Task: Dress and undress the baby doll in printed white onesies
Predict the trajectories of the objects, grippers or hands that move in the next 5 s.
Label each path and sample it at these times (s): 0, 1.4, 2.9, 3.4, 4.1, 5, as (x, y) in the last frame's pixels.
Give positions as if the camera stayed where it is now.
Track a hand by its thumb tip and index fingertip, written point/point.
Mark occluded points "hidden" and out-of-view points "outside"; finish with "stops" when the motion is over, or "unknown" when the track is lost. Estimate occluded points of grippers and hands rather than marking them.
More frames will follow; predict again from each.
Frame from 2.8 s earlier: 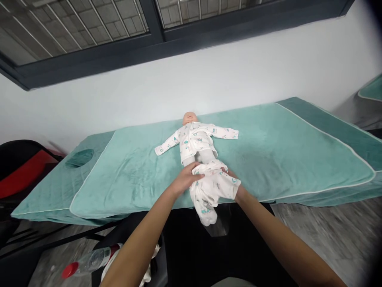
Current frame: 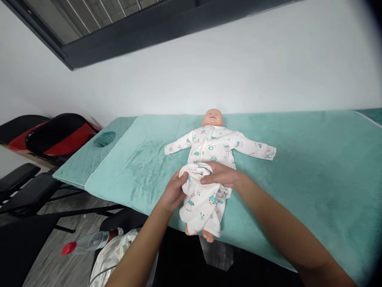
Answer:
white printed baby pants: (202, 199) (201, 221) (192, 201) (190, 203) (212, 185) (206, 182)
white printed baby shirt: (213, 147) (213, 147) (219, 154) (213, 145) stops
left hand: (190, 173)/(195, 169) (182, 222)/(187, 216) (166, 164)/(164, 162) (178, 181)/(177, 178) (193, 149)/(193, 150) (193, 138)/(194, 139)
right hand: (201, 184)/(191, 173) (199, 212)/(193, 200) (270, 169)/(268, 166) (207, 185)/(209, 185) (225, 138)/(230, 141) (217, 131)/(218, 134)

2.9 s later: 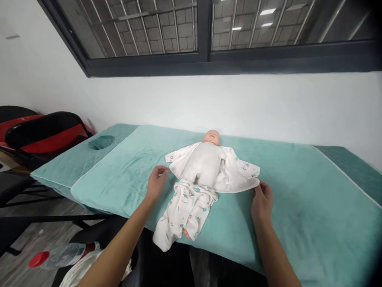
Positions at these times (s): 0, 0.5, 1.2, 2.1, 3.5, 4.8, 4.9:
white printed baby pants: (189, 209) (187, 211) (207, 195) (201, 192) (202, 193) (201, 191) (202, 190)
white printed baby shirt: (214, 169) (208, 159) stops
left hand: (169, 171)/(167, 169) (180, 186)/(179, 184) (194, 160)/(193, 162) (194, 151)/(195, 152) (190, 166)/(194, 161) (193, 153)/(191, 156) (195, 150)/(192, 153)
right hand: (256, 182)/(254, 180) (205, 192)/(206, 192) (222, 154)/(226, 157) (215, 148)/(216, 151) (221, 168)/(223, 166) (219, 155)/(220, 157) (219, 151)/(221, 154)

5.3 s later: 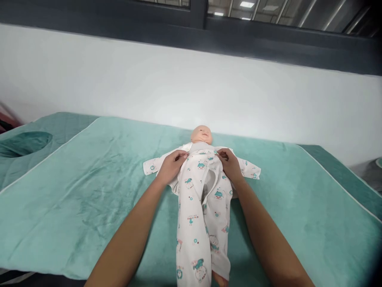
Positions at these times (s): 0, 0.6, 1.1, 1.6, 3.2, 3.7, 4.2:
white printed baby pants: (202, 207) (202, 206) (202, 206) (203, 209) (206, 207) (187, 204) (197, 205)
baby doll: (202, 175) (202, 175) (202, 175) (203, 175) (205, 173) (196, 170) (201, 171)
left hand: (187, 156)/(189, 157) (186, 151)/(185, 151) (181, 172)/(184, 171) (185, 177)/(189, 171) (195, 172)/(195, 164) unknown
right hand: (217, 154)/(218, 154) (215, 150)/(214, 151) (221, 170)/(216, 167) (219, 172)/(215, 165) (219, 163)/(214, 160) (210, 175)/(205, 168) (217, 168)/(213, 165)

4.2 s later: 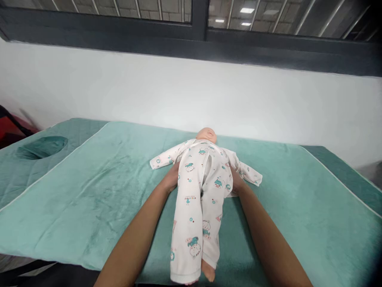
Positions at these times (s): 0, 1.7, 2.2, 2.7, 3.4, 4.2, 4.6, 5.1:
white printed baby pants: (200, 203) (202, 204) (200, 204) (200, 202) (200, 209) (206, 202) (206, 199) (207, 209)
baby doll: (204, 171) (204, 172) (202, 173) (201, 175) (201, 175) (205, 174) (204, 173) (205, 180)
left hand: (195, 167)/(195, 162) (192, 163)/(192, 159) (183, 159)/(186, 159) (188, 161)/(193, 155) (184, 183)/(188, 178) (193, 199)/(197, 192) (192, 196)/(195, 192) (186, 206)/(191, 201)

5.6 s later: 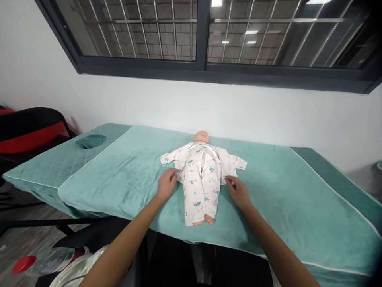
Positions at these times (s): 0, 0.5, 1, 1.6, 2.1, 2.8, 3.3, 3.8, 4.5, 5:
white printed baby shirt: (202, 161) (202, 163) (198, 163) (201, 167) (200, 169) (200, 172) stops
left hand: (174, 175)/(179, 172) (174, 164)/(174, 165) (171, 164)/(170, 165) (206, 178)/(207, 180) (198, 144)/(200, 144) (200, 139)/(201, 141) (200, 140)/(201, 140) (200, 139)/(199, 139) stops
right hand: (229, 181)/(225, 177) (230, 167)/(233, 172) (221, 150)/(218, 154) (219, 152)/(217, 155) (201, 145)/(205, 148) (203, 143)/(203, 146) (203, 139)/(202, 141) (202, 141)/(200, 140) stops

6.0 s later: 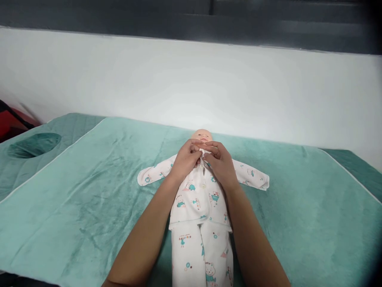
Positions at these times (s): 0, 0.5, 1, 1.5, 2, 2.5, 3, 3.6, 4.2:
left hand: (203, 154)/(204, 144) (205, 154)/(202, 142) (203, 152)/(205, 149) (202, 152)/(207, 151) (203, 149)/(205, 152) (203, 149)/(205, 146) (205, 170)/(206, 170) (205, 165)/(206, 166) (206, 167)/(203, 166)
right hand: (207, 156)/(206, 146) (207, 153)/(207, 150) (208, 153)/(208, 152) (208, 153)/(208, 152) (208, 153)/(207, 152) (214, 147)/(213, 151) (206, 175)/(207, 177) (211, 168)/(209, 168) (212, 169)/(210, 170)

